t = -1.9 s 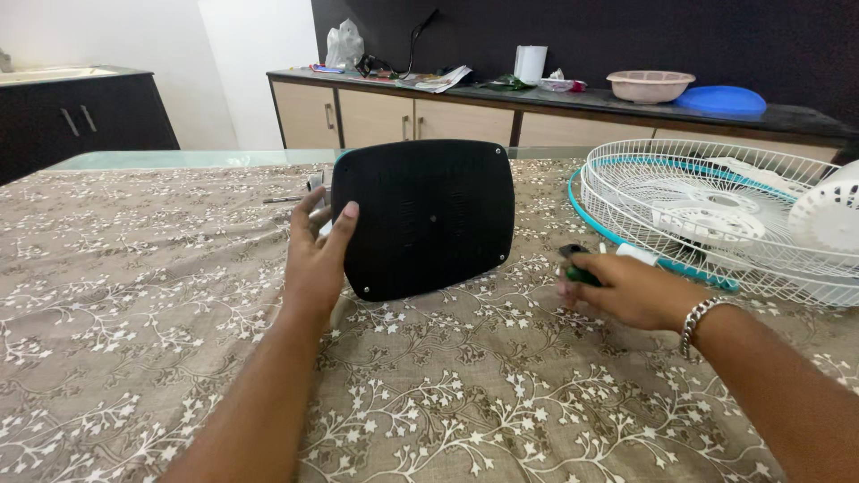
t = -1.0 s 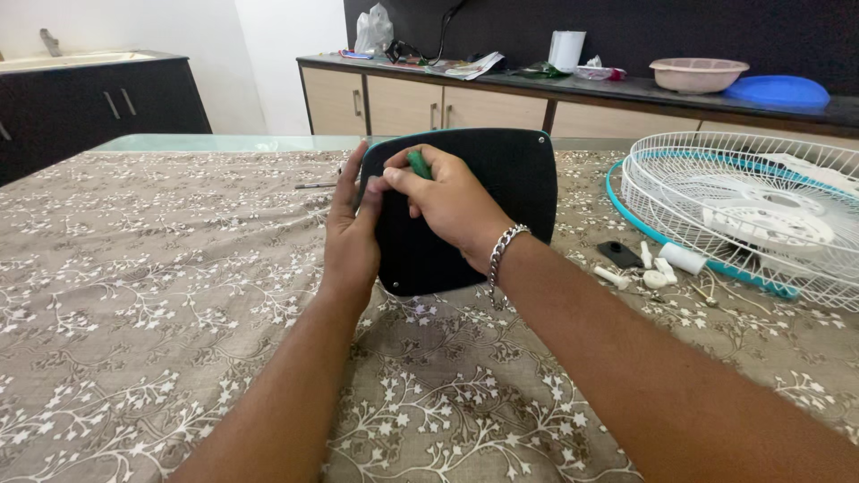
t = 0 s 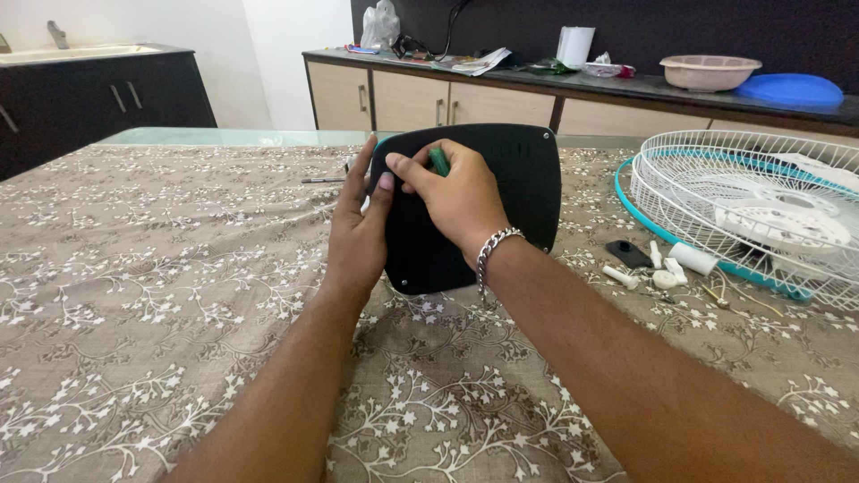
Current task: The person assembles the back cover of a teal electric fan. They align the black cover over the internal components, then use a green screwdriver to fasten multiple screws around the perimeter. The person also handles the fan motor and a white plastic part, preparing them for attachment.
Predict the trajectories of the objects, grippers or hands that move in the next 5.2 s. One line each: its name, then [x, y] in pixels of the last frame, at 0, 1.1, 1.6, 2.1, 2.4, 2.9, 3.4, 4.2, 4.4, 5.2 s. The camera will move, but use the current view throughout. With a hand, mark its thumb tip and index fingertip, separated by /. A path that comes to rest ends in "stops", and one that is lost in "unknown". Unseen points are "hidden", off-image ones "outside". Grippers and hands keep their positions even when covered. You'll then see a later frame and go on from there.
green screwdriver: [439, 164] [431, 276] [455, 201] [432, 161] [434, 163] [415, 150] hidden hidden hidden [397, 155]
left hand: [389, 179]/[375, 136] [403, 151]/[391, 142] [400, 152]/[392, 144] [400, 159]/[387, 143] [398, 161]/[387, 143] [395, 160]/[390, 147] [385, 162]/[381, 141] [384, 163]/[377, 141] [386, 162]/[377, 141] [382, 165]/[382, 152]
right hand: [395, 164]/[413, 181] [427, 247]/[420, 270] [456, 201]/[447, 190] [414, 169]/[425, 151] [410, 171]/[422, 150] [432, 167]/[414, 106] [395, 152]/[374, 110] [389, 161]/[380, 113] [399, 161]/[388, 115] [398, 175]/[395, 109]

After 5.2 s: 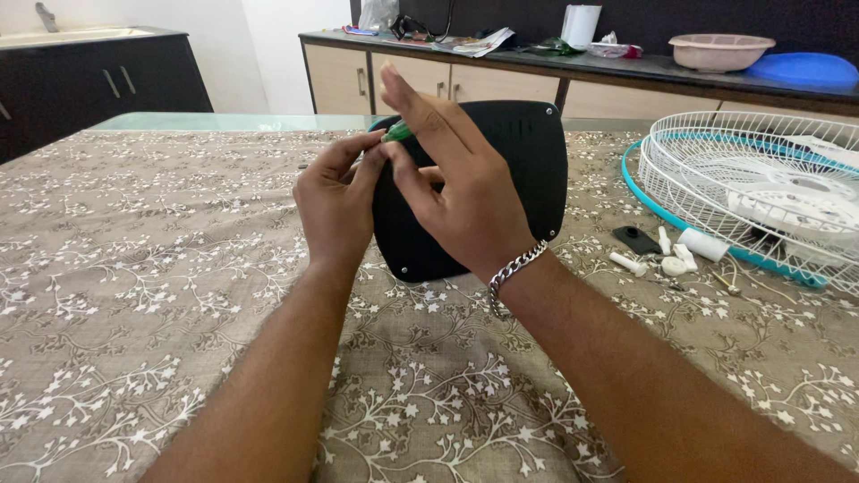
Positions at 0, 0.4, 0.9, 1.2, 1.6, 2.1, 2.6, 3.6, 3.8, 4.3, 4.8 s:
teal fan base with black cover: [468, 192] [472, 191] [472, 192] [473, 192] [474, 190] [472, 193] [469, 193] [473, 191] [474, 193] [507, 207] [489, 233]
green screwdriver: [396, 134] [400, 135] [410, 138] [406, 143] [403, 148] [402, 137] [415, 139] [611, 210] [630, 240] [629, 259] [627, 282]
left hand: [381, 147]/[381, 135] [387, 147]/[387, 135] [387, 149]/[386, 133] [388, 146]/[384, 137] [381, 151]/[381, 134] [393, 151]/[378, 125] [387, 151]/[367, 120] [432, 203]/[409, 178] [426, 203]/[408, 184] [434, 194]/[437, 175] [390, 193]/[408, 217]
right hand: [398, 157]/[393, 83] [408, 146]/[385, 97] [423, 144]/[414, 58] [404, 146]/[367, 104] [387, 156]/[393, 131] [414, 146]/[384, 88] [392, 147]/[408, 130] [591, 111]/[576, 125] [591, 227]/[586, 223] [578, 232]/[600, 204] [572, 174]/[560, 194]

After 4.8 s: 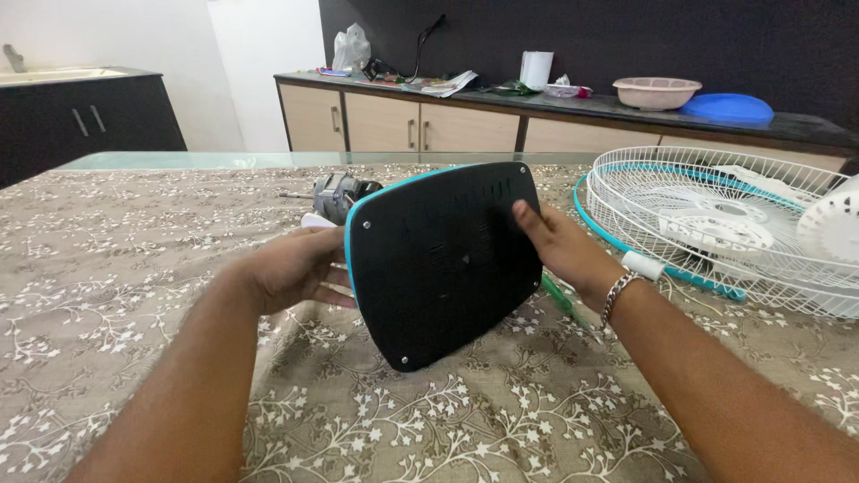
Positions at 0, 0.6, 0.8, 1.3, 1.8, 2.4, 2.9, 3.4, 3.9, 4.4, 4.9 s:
teal fan base with black cover: [447, 262] [448, 263] [448, 267] [454, 273] [462, 267] [442, 282] [424, 265] [389, 276] [239, 284] [177, 275] [151, 261]
left hand: [355, 229]/[374, 250] [342, 252]/[314, 205] [332, 251]/[311, 203] [352, 244]/[333, 213] [367, 224]/[368, 214] [368, 223]/[362, 210] [346, 221]/[340, 206] [258, 178]/[333, 215] [104, 191]/[167, 195] [0, 129]/[87, 172] [42, 113]/[48, 126]
right hand: [515, 208]/[511, 225] [543, 188]/[501, 208] [548, 190]/[504, 204] [563, 194]/[510, 207] [569, 193]/[514, 201] [551, 196]/[501, 209] [535, 195]/[492, 213] [507, 199]/[459, 213] [415, 258]/[408, 272] [430, 280]/[430, 288] [441, 280]/[442, 284]

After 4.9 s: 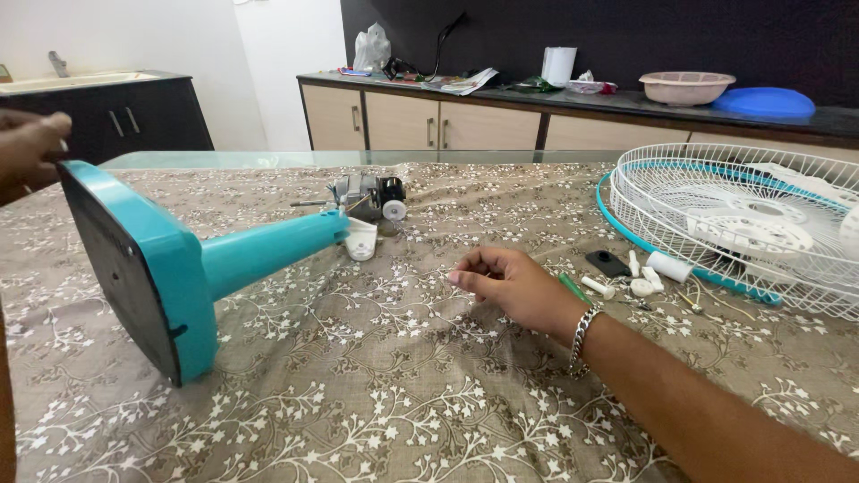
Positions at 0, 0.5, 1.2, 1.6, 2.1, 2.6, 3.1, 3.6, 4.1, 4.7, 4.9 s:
teal fan base with black cover: [174, 266] [174, 266] [177, 250] [181, 211] [233, 192] [251, 199] stops
fan motor with white plastic bracket: [369, 199] [369, 199] [369, 199] [369, 199] [369, 199] [376, 197] [376, 198] [385, 208] [443, 238] [443, 246] [435, 248]
left hand: [70, 112]/[76, 124] [412, 131]/[368, 123] [335, 281]/[322, 176] [280, 271]/[337, 187] [344, 231]/[314, 170] [385, 229]/[329, 176] [353, 219]/[341, 206] [355, 224]/[350, 223] [398, 244]/[403, 220] [383, 192]/[345, 168] [368, 316]/[378, 217]
right hand: [454, 278]/[455, 283] [450, 305]/[457, 309] [447, 311]/[450, 311] [447, 314]/[451, 314] [447, 314]/[451, 315] [448, 310]/[450, 312] [450, 311]/[455, 315] [452, 294]/[456, 290] [432, 280]/[473, 220] [459, 237]/[464, 236] [460, 234]/[459, 238]

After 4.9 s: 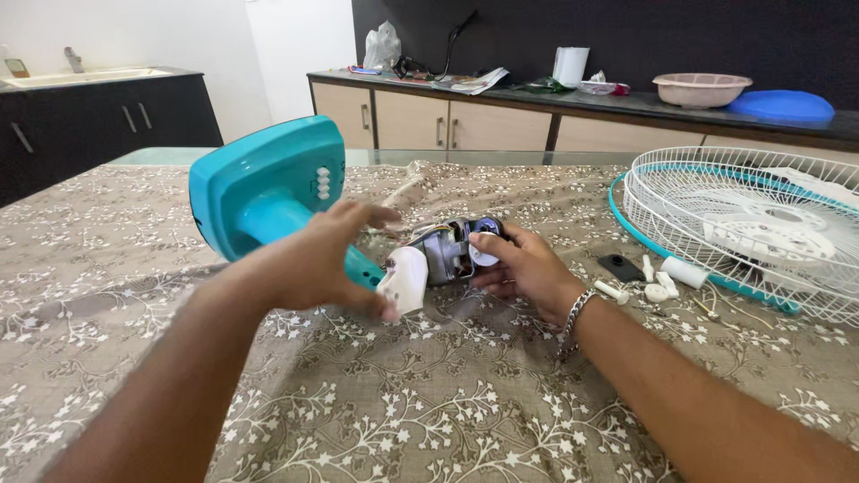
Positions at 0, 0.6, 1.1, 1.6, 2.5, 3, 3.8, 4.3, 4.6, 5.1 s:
left hand: [385, 318]/[396, 221] [449, 292]/[424, 228] [460, 239]/[430, 207] [454, 284]/[417, 236] [360, 298]/[357, 224] [412, 302]/[411, 227] [446, 275]/[430, 233] [445, 301]/[437, 263] [432, 315]/[445, 273] [428, 324]/[432, 308]
right hand: [477, 239]/[475, 243] [489, 228]/[473, 253] [500, 232]/[476, 256] [488, 241]/[482, 236] [489, 246]/[480, 237] [486, 247]/[484, 239] [472, 262]/[483, 242] [458, 276]/[479, 238] stops

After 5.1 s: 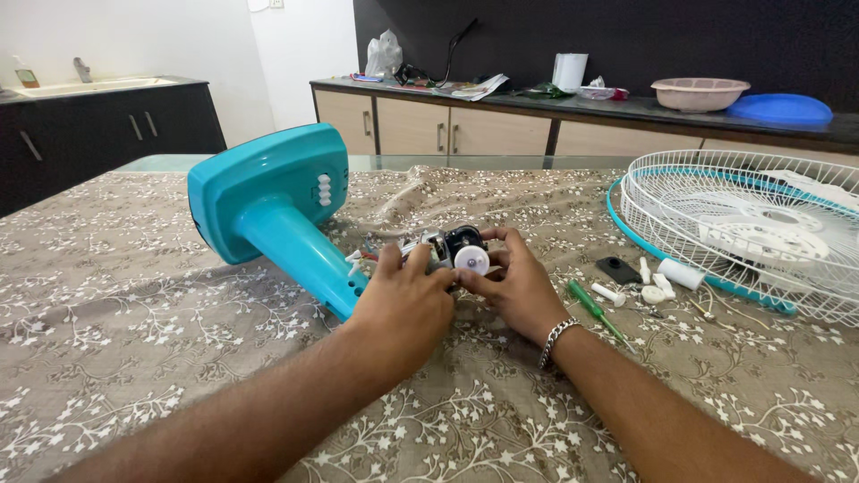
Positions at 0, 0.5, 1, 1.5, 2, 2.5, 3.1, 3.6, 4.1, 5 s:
fan motor with white plastic bracket: [451, 258] [453, 250] [449, 253] [448, 254] [446, 253] [446, 255] [437, 260] stops
left hand: [425, 326]/[429, 309] [440, 295]/[433, 289] [444, 278]/[450, 253] [438, 265]/[450, 242] [453, 283]/[479, 213] [452, 271]/[481, 223] [446, 267]/[473, 215] [449, 270]/[476, 218] [448, 254]/[470, 217] [449, 261]/[478, 216]
right hand: [459, 275]/[480, 241] [458, 277]/[470, 233] [465, 271]/[475, 245] [463, 276]/[485, 237] [465, 273]/[487, 237] [459, 271]/[491, 238] [462, 271]/[486, 234] [460, 264]/[490, 230] [459, 265]/[486, 233] [540, 251]/[545, 248]

